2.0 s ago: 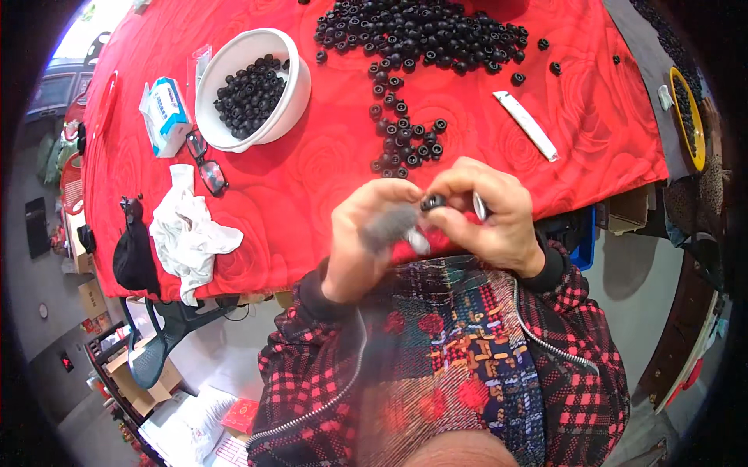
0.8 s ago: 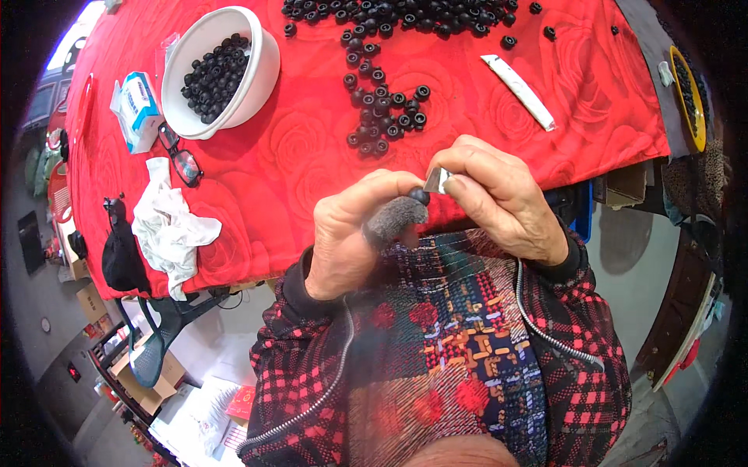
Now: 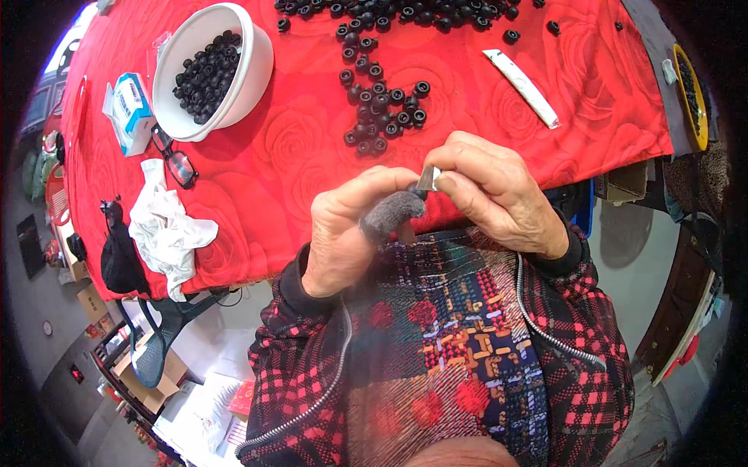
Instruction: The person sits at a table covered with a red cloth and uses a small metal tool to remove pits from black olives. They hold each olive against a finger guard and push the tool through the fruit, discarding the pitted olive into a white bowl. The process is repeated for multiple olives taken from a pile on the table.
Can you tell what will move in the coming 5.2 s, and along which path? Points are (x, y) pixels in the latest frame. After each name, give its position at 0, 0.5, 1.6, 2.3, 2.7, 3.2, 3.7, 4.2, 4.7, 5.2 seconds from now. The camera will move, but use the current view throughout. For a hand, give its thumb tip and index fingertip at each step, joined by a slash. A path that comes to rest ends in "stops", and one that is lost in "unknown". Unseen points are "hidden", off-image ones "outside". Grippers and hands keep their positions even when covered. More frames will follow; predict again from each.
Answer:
small metal blade tool: (430, 179) (425, 184) (421, 169) (424, 169) (423, 192) (459, 203) (490, 274) (495, 295) (497, 288) (492, 203)
black olive-like bead: (417, 193) (418, 197) (412, 182) (416, 184) (401, 176) (419, 181) (437, 211) (445, 231) (444, 221) (431, 205)
left hand: (409, 206)/(419, 181) (402, 206)/(417, 190) (400, 198)/(411, 172) (401, 197)/(415, 173) (389, 185)/(405, 166) (415, 206)/(422, 181) (421, 217)/(443, 195) (418, 237)/(443, 209) (426, 237)/(440, 205) (414, 225)/(432, 192)
right hand: (442, 184)/(435, 172) (436, 188)/(431, 176) (436, 166)/(430, 162) (437, 169)/(432, 161) (438, 193)/(434, 187) (417, 203)/(413, 162) (432, 226)/(440, 216) (442, 241)/(449, 243) (448, 234)/(458, 234) (484, 234)/(456, 172)

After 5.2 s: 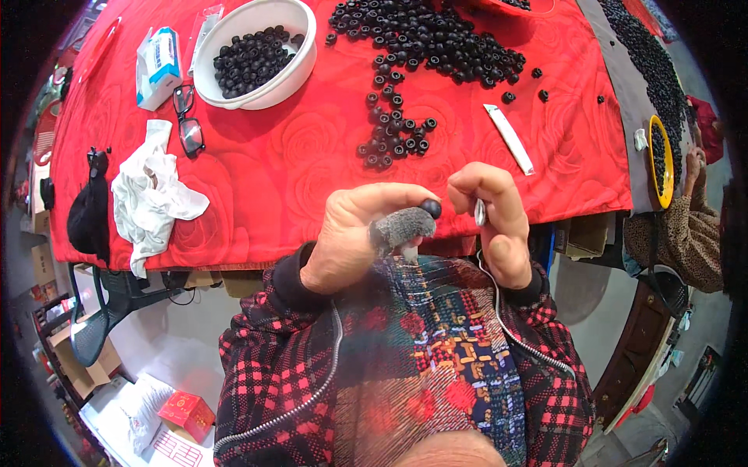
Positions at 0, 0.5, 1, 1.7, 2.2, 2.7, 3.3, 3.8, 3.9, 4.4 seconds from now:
small metal blade tool: (480, 211) (430, 190) (424, 189) (420, 179) (423, 169) (420, 168) (420, 173) (441, 158) (460, 169) (458, 193)
black olive-like bead: (430, 209) (418, 207) (414, 205) (408, 194) (406, 188) (405, 182) (407, 182) (408, 180) (408, 180) (417, 191)
left hand: (415, 222)/(431, 200) (396, 208)/(417, 196) (394, 204)/(415, 193) (367, 182)/(410, 188) (375, 182)/(411, 185) (371, 179)/(406, 181) (372, 171)/(407, 177) (379, 178)/(407, 175) (381, 177)/(408, 174) (391, 181)/(414, 189)
right hand: (471, 237)/(456, 184) (439, 197)/(435, 187) (433, 198)/(432, 183) (424, 189)/(426, 178) (428, 177)/(428, 170) (425, 177)/(425, 168) (425, 182)/(425, 171) (429, 177)/(429, 160) (427, 188)/(431, 158) (413, 207)/(415, 173)

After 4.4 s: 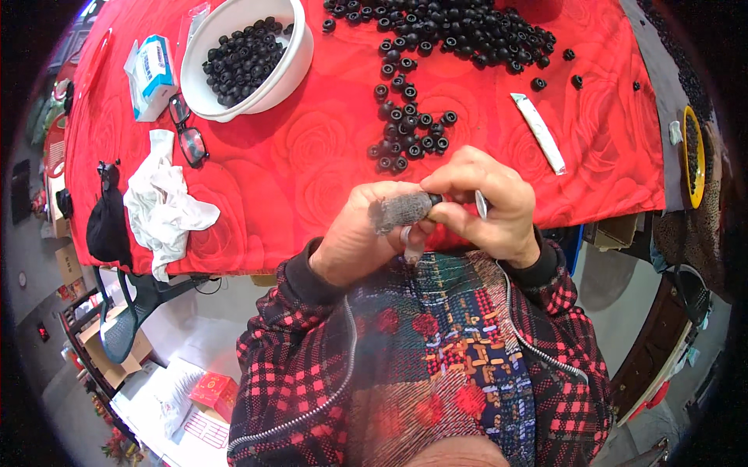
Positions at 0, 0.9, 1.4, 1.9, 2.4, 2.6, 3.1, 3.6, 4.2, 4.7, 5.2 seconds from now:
small metal blade tool: (480, 204) (496, 264) (506, 217) (463, 185) (456, 185) (452, 188) (449, 208) (462, 214) (465, 247) (489, 225) (489, 225)
black olive-like bead: (435, 201) (448, 204) (443, 198) (445, 199) (442, 198) (440, 203) (440, 225) (434, 205) (430, 199) hidden hidden
left hand: (406, 191)/(432, 196) (432, 219)/(450, 196) (431, 213)/(446, 187) (434, 215)/(445, 188) (429, 212)/(442, 190) (425, 210)/(440, 192) (425, 220)/(440, 217) (422, 212)/(432, 210) (411, 192)/(426, 197) (191, 82)/(178, 52) (391, 139)/(385, 135)
right hand: (431, 217)/(431, 184) (451, 220)/(459, 201) (477, 228)/(478, 182) (471, 189)/(465, 175) (463, 193)/(459, 180) (462, 195)/(456, 185) (461, 211)/(451, 199) (447, 217)/(444, 183) (431, 212)/(441, 203) (460, 198)/(471, 194) (467, 195)/(474, 192)

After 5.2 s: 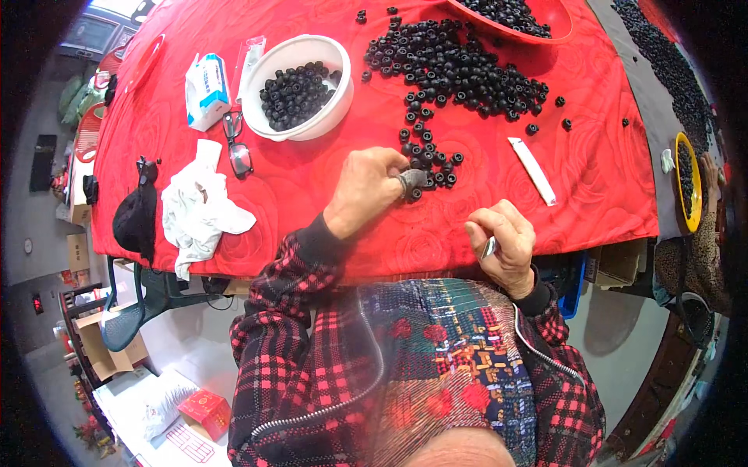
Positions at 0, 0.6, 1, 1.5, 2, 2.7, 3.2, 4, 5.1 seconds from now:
small metal blade tool: (489, 246) (488, 229) (483, 241) (491, 246) (495, 262) (476, 212) (468, 210) (464, 220) (473, 256)
black olive-like bead: (409, 174) (436, 208) (445, 228) (450, 238) (454, 226) (451, 218) (457, 221) (456, 230) (449, 221)
left hand: (411, 174)/(407, 172) (410, 192)/(432, 193) (433, 224)/(449, 225) (436, 264)/(449, 253) (448, 253)/(460, 233) (435, 224)/(450, 212) (442, 218)/(459, 217) (435, 221)/(455, 224) (432, 215)/(447, 220)
right hand: (470, 221)/(476, 218) (444, 227)/(453, 197) (438, 245)/(442, 217) (444, 256)/(448, 229) (448, 237)/(461, 215) (482, 215)/(472, 213) (475, 213)/(470, 212) (470, 223)/(466, 221) (446, 238)/(455, 210)

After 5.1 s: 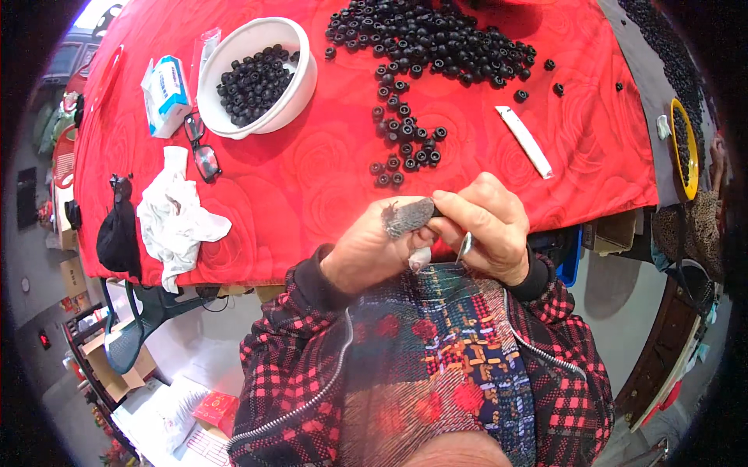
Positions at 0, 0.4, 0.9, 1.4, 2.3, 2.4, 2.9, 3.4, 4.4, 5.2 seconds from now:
small metal blade tool: (465, 245) (480, 262) (478, 223) (474, 277) (442, 210) (441, 209) (443, 214) (440, 214) (430, 198) (433, 201)
black olive-like bead: (435, 208) (441, 215) (432, 208) (431, 227) (428, 225) (429, 225) (434, 230) (432, 232) (423, 209) (428, 215)
left hand: (414, 201)/(432, 205) (419, 213)/(440, 207) (417, 231)/(421, 196) (417, 247)/(435, 230) (404, 223)/(430, 209) (406, 223)/(432, 208) (416, 231)/(435, 221) (416, 233)/(437, 227) (404, 206)/(430, 207) (406, 208)/(429, 213)
right hand: (433, 226)/(441, 196) (441, 230)/(449, 207) (425, 223)/(433, 198) (432, 244)/(431, 218) (450, 213)/(446, 207) (449, 212)/(446, 207) (452, 216)/(447, 212) (450, 219)/(446, 213) (439, 193)/(437, 192) (438, 203)/(438, 202)

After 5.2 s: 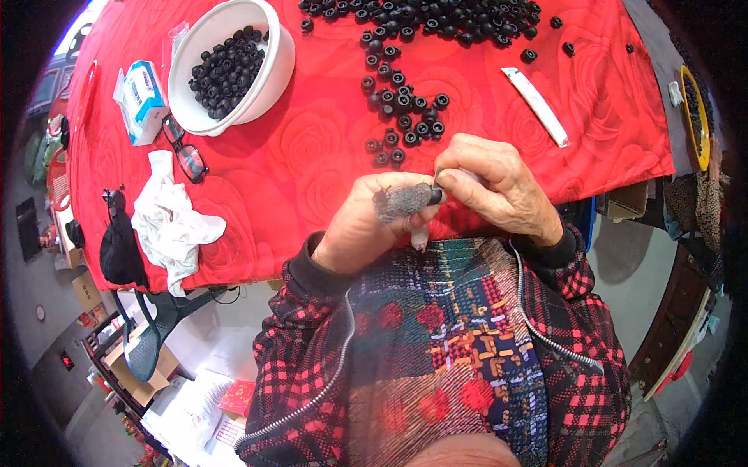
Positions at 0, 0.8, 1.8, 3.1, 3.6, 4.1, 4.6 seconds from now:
small metal blade tool: (439, 179) (481, 188) (492, 179) (483, 182) (479, 183) (477, 198) (465, 224)
black olive-like bead: (435, 195) (422, 187) hidden hidden hidden hidden hidden
black olive-like bead: (381, 160) (381, 160) (381, 160) (381, 160) (370, 147) (404, 176) (416, 197)
left hand: (409, 191)/(436, 192) (403, 180)/(427, 185) (220, 100)/(206, 90) (375, 157)/(385, 137) (367, 156)/(374, 136) (392, 176)/(407, 169) (402, 188)/(418, 200)
right hand: (446, 181)/(445, 179) (458, 212)/(457, 183) (460, 159)/(469, 153) (458, 162)/(466, 157) (455, 162)/(463, 157) (434, 183)/(429, 154) (420, 209)/(419, 183)

